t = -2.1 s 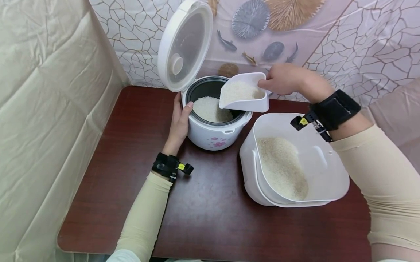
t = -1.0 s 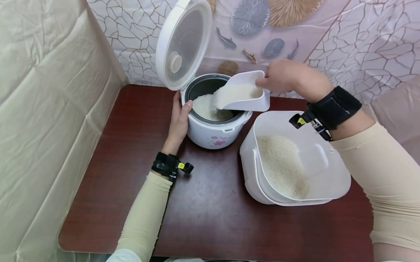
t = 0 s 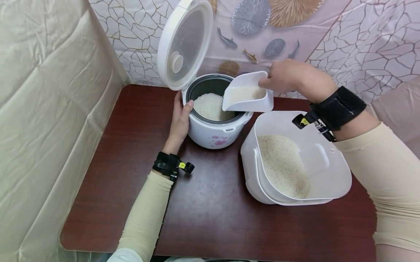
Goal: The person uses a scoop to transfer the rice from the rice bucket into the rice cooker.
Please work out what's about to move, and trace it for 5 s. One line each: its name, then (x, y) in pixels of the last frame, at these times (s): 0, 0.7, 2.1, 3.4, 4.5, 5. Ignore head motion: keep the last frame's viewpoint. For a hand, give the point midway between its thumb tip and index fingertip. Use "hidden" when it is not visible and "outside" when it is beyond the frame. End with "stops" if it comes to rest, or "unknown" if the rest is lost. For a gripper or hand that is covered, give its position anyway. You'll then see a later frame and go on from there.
white plastic rice scoop: (251, 93) (251, 94) (253, 94) (254, 95) (263, 90) (297, 108)
right hand: (271, 86) (271, 86) (271, 84) (272, 85) (296, 86) (329, 110)

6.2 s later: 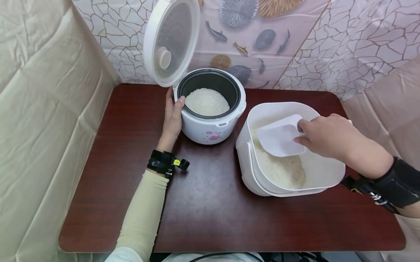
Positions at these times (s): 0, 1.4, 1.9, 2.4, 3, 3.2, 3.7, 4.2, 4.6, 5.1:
white plastic rice scoop: (283, 136) (273, 122) (270, 127) (273, 127) (280, 135) (279, 136) (280, 142) (279, 145) (279, 147) (276, 149)
right hand: (303, 138) (296, 126) (290, 129) (299, 128) (302, 133) (299, 134) (297, 138) (298, 140) (297, 139) (292, 142)

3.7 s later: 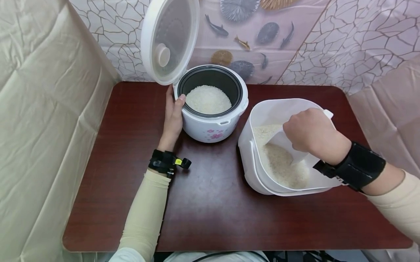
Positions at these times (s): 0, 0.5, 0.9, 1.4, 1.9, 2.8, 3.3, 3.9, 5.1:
white plastic rice scoop: (283, 140) (283, 144) (282, 146) (279, 148) (275, 155) (275, 162) (276, 163) (275, 162) (275, 138)
right hand: (302, 136) (302, 138) (301, 137) (296, 140) (285, 148) (289, 154) (290, 152) (290, 151) (299, 134)

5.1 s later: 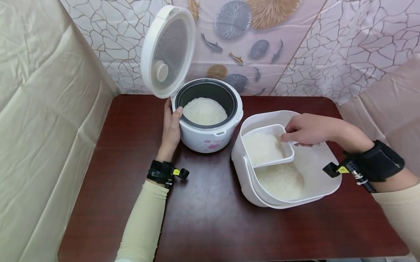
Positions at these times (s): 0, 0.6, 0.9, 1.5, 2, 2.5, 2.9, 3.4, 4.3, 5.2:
white plastic rice scoop: (268, 146) (272, 146) (273, 146) (276, 144) (279, 140) (284, 136) (284, 131) (274, 116) (242, 96) (234, 96)
right hand: (291, 142) (299, 144) (299, 145) (302, 143) (307, 140) (313, 137) (314, 132) (304, 118) (265, 96) (256, 93)

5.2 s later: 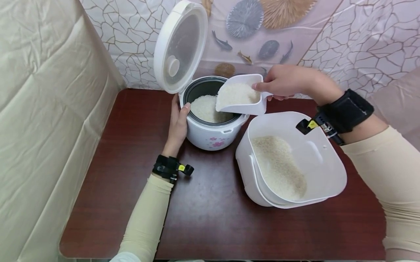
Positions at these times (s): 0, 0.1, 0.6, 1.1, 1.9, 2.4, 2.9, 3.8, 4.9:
white plastic rice scoop: (243, 95) (243, 95) (243, 96) (244, 96) (246, 95) (249, 95) (250, 94) (274, 78) (301, 130)
right hand: (265, 93) (265, 93) (265, 93) (263, 91) (265, 90) (267, 87) (263, 83) (307, 80) (330, 128)

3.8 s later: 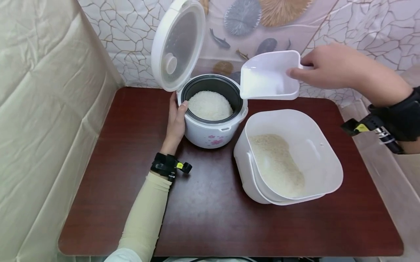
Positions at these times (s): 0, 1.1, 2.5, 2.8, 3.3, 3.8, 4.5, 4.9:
white plastic rice scoop: (271, 76) (298, 128) (267, 129) (262, 132) (259, 133) (256, 135) (262, 149) (263, 149)
right hand: (304, 78) (327, 126) (286, 134) (285, 133) (282, 134) (275, 137) (268, 136) (269, 139)

